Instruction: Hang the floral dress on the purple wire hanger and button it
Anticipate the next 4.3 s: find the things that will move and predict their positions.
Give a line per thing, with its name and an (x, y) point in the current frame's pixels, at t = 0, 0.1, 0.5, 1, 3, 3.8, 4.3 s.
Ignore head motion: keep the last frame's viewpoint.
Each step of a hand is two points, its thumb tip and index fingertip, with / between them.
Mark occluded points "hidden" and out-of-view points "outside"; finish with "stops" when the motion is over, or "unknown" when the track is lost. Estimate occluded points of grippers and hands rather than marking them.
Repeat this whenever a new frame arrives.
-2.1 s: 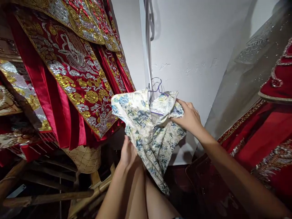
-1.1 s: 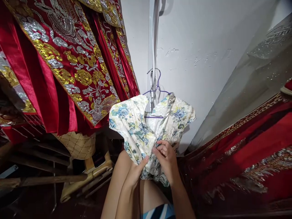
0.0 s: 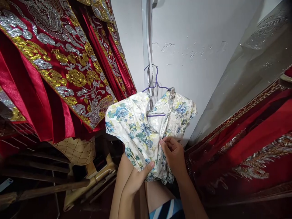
floral dress: (151, 134) (150, 133) (150, 133) (151, 133) (164, 122) (163, 151) (159, 155)
left hand: (154, 161)/(147, 145) (150, 159)/(144, 146) (150, 158)/(146, 148) (135, 152)/(129, 149) (130, 125)/(129, 124) (169, 135)/(168, 127) (153, 157)/(156, 138)
right hand: (160, 140)/(162, 145) (160, 140)/(162, 146) (167, 138)/(166, 142) (168, 142)/(166, 144) (153, 137)/(153, 141) (165, 125)/(159, 138) (156, 157)/(154, 148)

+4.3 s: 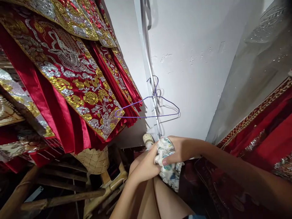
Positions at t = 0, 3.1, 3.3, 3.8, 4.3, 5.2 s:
floral dress: (169, 163) (167, 156) (160, 174) (152, 137) (155, 142) (157, 139)
purple wire hanger: (150, 106) (137, 110) (142, 131) (150, 112) (155, 103) (155, 103)
left hand: (164, 165)/(165, 146) (146, 121)/(140, 109) unknown

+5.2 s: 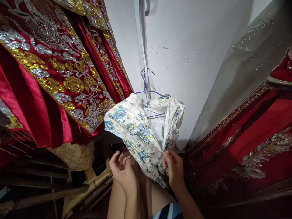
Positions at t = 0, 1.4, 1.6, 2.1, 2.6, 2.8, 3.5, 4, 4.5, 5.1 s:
floral dress: (147, 135) (147, 126) (146, 127) (146, 128) (150, 130) (157, 136) (152, 134) (153, 134) (163, 164) (148, 142)
left hand: (130, 155)/(121, 153) (139, 156)/(133, 153) (139, 156)/(133, 153) (145, 156)/(141, 152) (154, 146)/(155, 147) (156, 148)/(157, 150) (126, 95)/(129, 97) (128, 129)/(126, 132) (166, 141)/(169, 142) (131, 146)/(125, 153)
right hand: (164, 153)/(166, 165) (151, 126)/(152, 128) (150, 128)/(152, 129) (153, 139)/(155, 144) (154, 128)/(155, 131) (151, 100)/(151, 102) (152, 118)/(155, 122) (160, 144)/(161, 150) (170, 131)/(153, 142) (155, 111)/(151, 108)

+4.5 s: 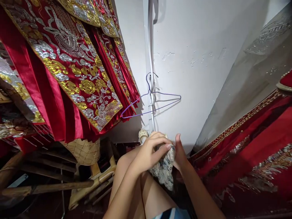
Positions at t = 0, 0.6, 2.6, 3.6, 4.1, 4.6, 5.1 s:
floral dress: (164, 164) (152, 142) (159, 137) (152, 147) (133, 159) (160, 137) (149, 135)
purple wire hanger: (151, 102) (151, 102) (151, 102) (118, 106) (111, 149) (156, 92) (149, 98)
left hand: (169, 142)/(171, 144) (134, 145)/(129, 152) (123, 119)/(121, 115) (123, 102)/(132, 111) (141, 113)/(149, 112) (135, 136)/(143, 134) (154, 155)/(146, 145)
right hand: (173, 133)/(156, 143) (160, 113)/(156, 110) unknown

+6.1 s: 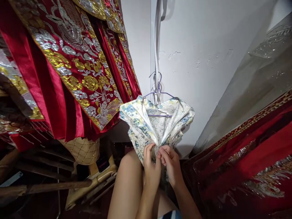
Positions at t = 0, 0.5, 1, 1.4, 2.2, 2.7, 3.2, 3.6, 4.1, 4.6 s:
floral dress: (156, 131) (158, 133) (162, 130) (166, 130) (168, 125) (170, 127) (166, 138) (170, 174) (168, 152) (155, 142)
left hand: (158, 153)/(156, 145) (154, 153)/(157, 156) (155, 138)/(158, 137) (159, 105)/(159, 108) (135, 124)/(134, 125) (143, 132)/(141, 134) (144, 124)/(143, 126) (175, 156)/(182, 155) (154, 157)/(142, 160) (129, 139)/(134, 135)
right hand: (161, 148)/(161, 157) (160, 113)/(160, 116) (162, 108)/(162, 113) (160, 112)/(163, 115) (159, 142)/(163, 149) (160, 143)/(164, 149) (162, 149)/(165, 156) (169, 141)/(168, 151) (173, 129)/(173, 131) (167, 114)/(167, 117)

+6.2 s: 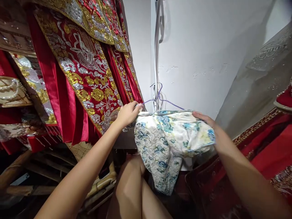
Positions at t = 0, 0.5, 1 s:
purple wire hanger: (160, 103) (157, 105) (161, 97)
left hand: (142, 105)/(140, 109) (144, 99)/(145, 103) (137, 103)/(136, 107)

